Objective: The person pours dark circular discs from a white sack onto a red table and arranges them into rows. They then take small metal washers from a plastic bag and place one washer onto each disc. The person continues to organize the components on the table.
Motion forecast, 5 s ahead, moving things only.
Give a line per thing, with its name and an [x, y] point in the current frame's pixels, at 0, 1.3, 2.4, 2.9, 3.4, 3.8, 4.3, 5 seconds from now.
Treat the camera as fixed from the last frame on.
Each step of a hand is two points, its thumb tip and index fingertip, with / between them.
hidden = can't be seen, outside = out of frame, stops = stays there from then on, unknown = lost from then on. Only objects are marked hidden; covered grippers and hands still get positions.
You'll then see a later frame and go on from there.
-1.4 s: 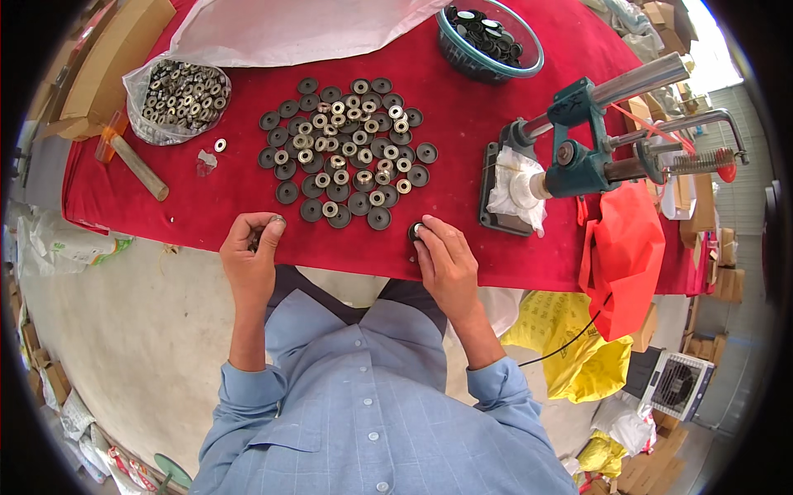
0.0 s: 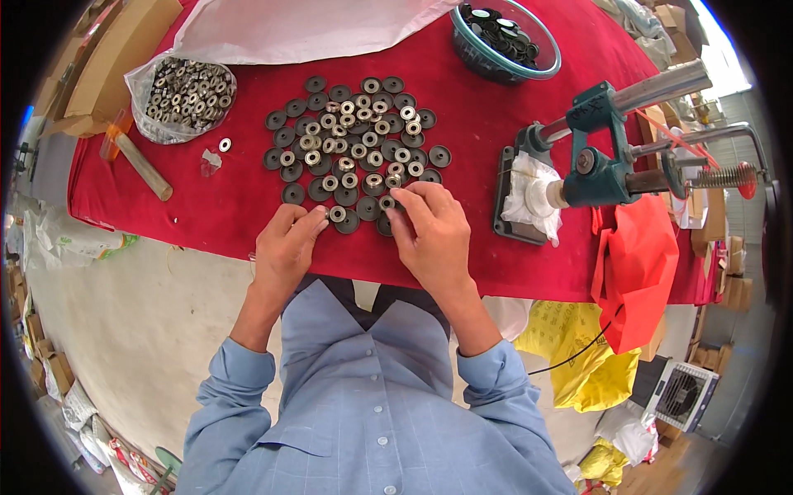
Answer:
small metal washer: [387, 203] hidden [387, 227] stops
small metal washer: hidden hidden hidden [338, 305] [339, 298] [324, 268] [350, 217] hidden
left hand: [323, 224]/[323, 208] [331, 230]/[322, 224] [331, 242]/[371, 253] [335, 304]/[343, 289] [341, 298]/[352, 280] [325, 270]/[331, 257] [352, 227]/[346, 215] [370, 215]/[371, 203]
right hand: [392, 211]/[397, 193] [389, 238]/[387, 220] [351, 305]/[341, 288] [392, 206]/[400, 194] [394, 204]/[398, 192] [411, 226]/[400, 198] [408, 230]/[400, 201] [417, 199]/[419, 179]

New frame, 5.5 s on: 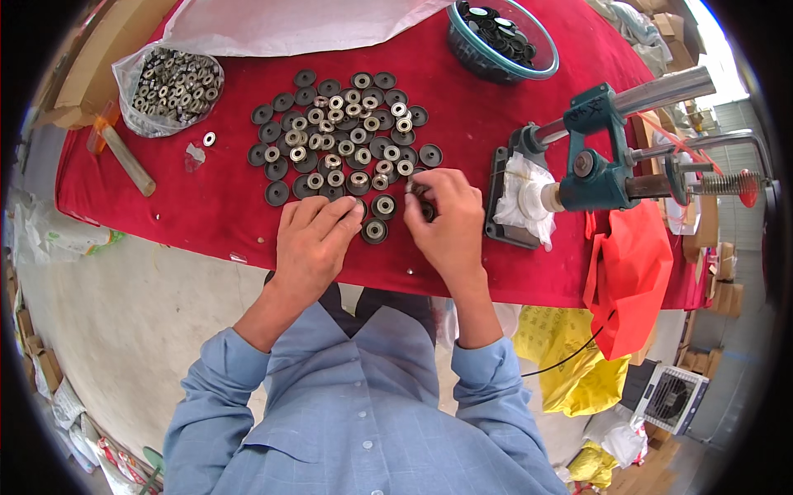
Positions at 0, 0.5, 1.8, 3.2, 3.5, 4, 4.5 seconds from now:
left hand: [354, 228]/[359, 209] [350, 233]/[358, 215] [327, 226]/[327, 213] [317, 197]/[315, 176] [314, 193]/[316, 176] [274, 198]/[270, 186] [284, 211]/[284, 196]
right hand: [410, 199]/[418, 180] [422, 187]/[427, 172] [440, 207]/[432, 173] [368, 209]/[363, 187] [365, 202]/[359, 179] [335, 190]/[336, 169] [340, 199]/[339, 185]

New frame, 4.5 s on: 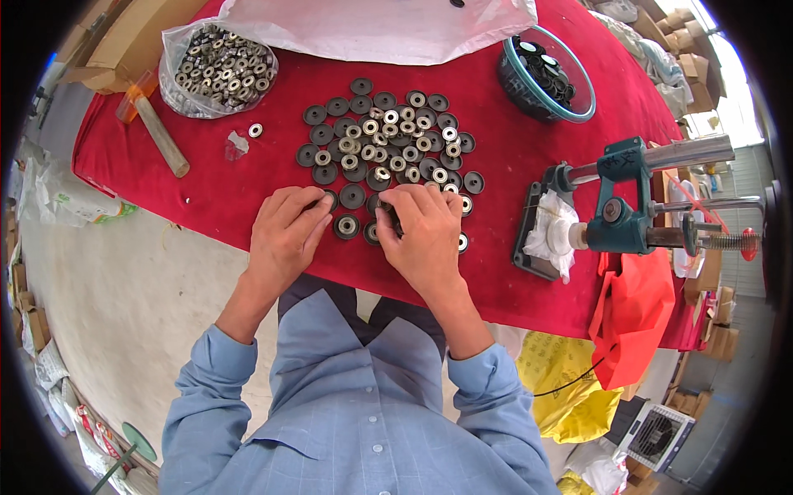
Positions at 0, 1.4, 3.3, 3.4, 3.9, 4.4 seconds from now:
left hand: [323, 215]/[328, 201] [258, 136]/[257, 121] [339, 228]/[352, 195] stops
right hand: [383, 211]/[385, 198] [421, 215]/[428, 199] [478, 210]/[473, 184] stops

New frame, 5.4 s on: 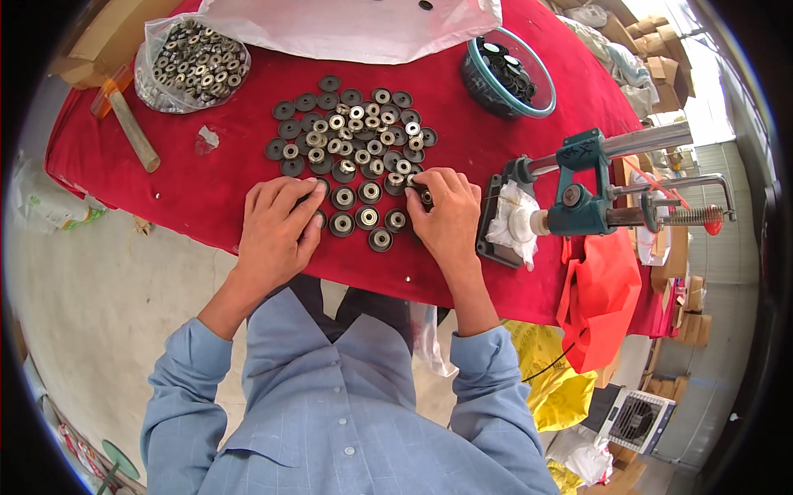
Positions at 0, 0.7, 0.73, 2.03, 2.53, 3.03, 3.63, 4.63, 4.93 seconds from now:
right hand: [413, 191]/[420, 181] [420, 188]/[417, 174] [420, 190]/[417, 176] [407, 212]/[396, 190] [404, 172]/[412, 165] [391, 168]/[397, 159] [407, 192]/[397, 165] [445, 192]/[438, 171] [409, 154]/[417, 140]

